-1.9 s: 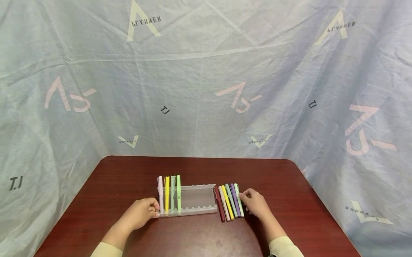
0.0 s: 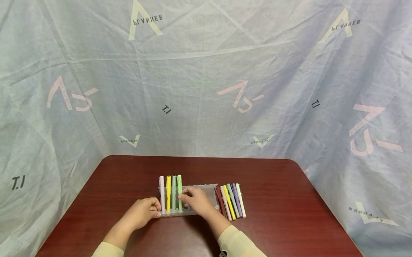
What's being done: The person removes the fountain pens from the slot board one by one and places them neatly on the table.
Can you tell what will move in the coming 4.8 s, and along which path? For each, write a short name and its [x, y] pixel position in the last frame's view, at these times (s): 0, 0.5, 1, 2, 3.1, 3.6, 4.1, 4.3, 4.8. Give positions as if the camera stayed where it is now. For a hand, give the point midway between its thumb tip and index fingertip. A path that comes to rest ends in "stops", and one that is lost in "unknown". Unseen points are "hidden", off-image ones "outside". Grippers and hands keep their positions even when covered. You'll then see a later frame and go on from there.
light green fountain pen: [180, 193] [182, 195] [187, 196] [201, 194] [217, 192] [233, 191] [247, 195] [245, 197] [245, 198]
right hand: [182, 196] [183, 197] [188, 199] [202, 197] [219, 194] [235, 192] [248, 196] stops

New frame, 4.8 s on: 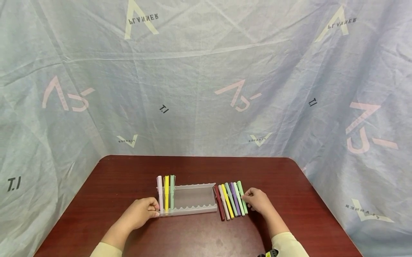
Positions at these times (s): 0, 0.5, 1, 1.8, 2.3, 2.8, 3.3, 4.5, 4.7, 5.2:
sage green fountain pen: [172, 193] [172, 193] [172, 193] [172, 193] [172, 193] [172, 193] [172, 193] [179, 196] [182, 196] [192, 195]
right hand: [246, 197] [246, 197] [246, 197] [232, 183] [200, 189] [179, 194] [174, 197] [180, 197] [184, 197] [193, 196]

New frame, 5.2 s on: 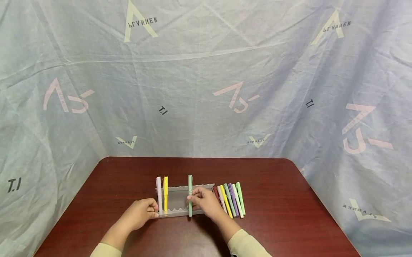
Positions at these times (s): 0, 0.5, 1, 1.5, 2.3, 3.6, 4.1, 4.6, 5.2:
sage green fountain pen: [191, 196] [200, 195] [207, 194] [216, 193] [247, 195] [245, 199] stops
right hand: [191, 197] [200, 197] [208, 196] [218, 194] [248, 195] [240, 188] [200, 194] [177, 197] [167, 199]

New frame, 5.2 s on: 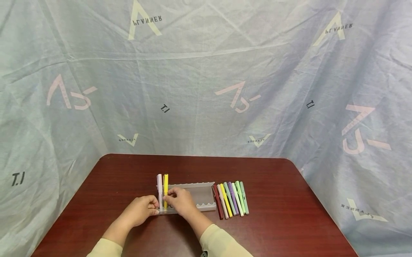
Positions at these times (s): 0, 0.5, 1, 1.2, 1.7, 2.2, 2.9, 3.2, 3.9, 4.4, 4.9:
yellow fountain pen: [166, 192] [167, 188] [172, 193] [175, 193] [183, 193] [193, 192] [209, 191] [215, 191] [246, 188] [249, 195] [248, 196]
right hand: [168, 197] [169, 191] [174, 196] [176, 196] [184, 196] [195, 195] [210, 194] [217, 193] [247, 189] [251, 197] [251, 197]

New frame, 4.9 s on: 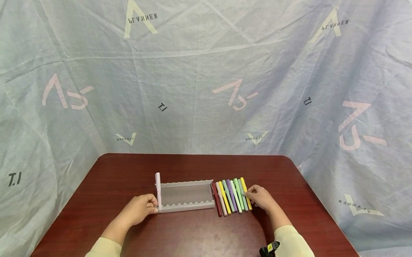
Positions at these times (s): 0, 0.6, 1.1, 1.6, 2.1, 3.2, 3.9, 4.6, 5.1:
pale pink fountain pen: [158, 191] [158, 191] [158, 191] [158, 191] [158, 191] [164, 189] [178, 189] [192, 188] [203, 187]
right hand: [249, 194] [250, 192] [233, 182] [189, 191] [167, 192] [166, 193] [180, 194] [194, 192] [205, 191]

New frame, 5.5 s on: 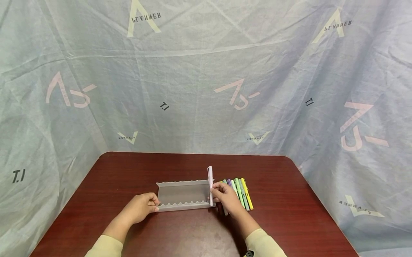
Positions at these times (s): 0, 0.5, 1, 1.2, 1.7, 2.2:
pale pink fountain pen: [211, 186] [228, 184] [250, 185] [254, 188] [252, 193] hidden
right hand: [213, 189] [231, 186] [252, 187] [257, 191] [255, 194] unknown

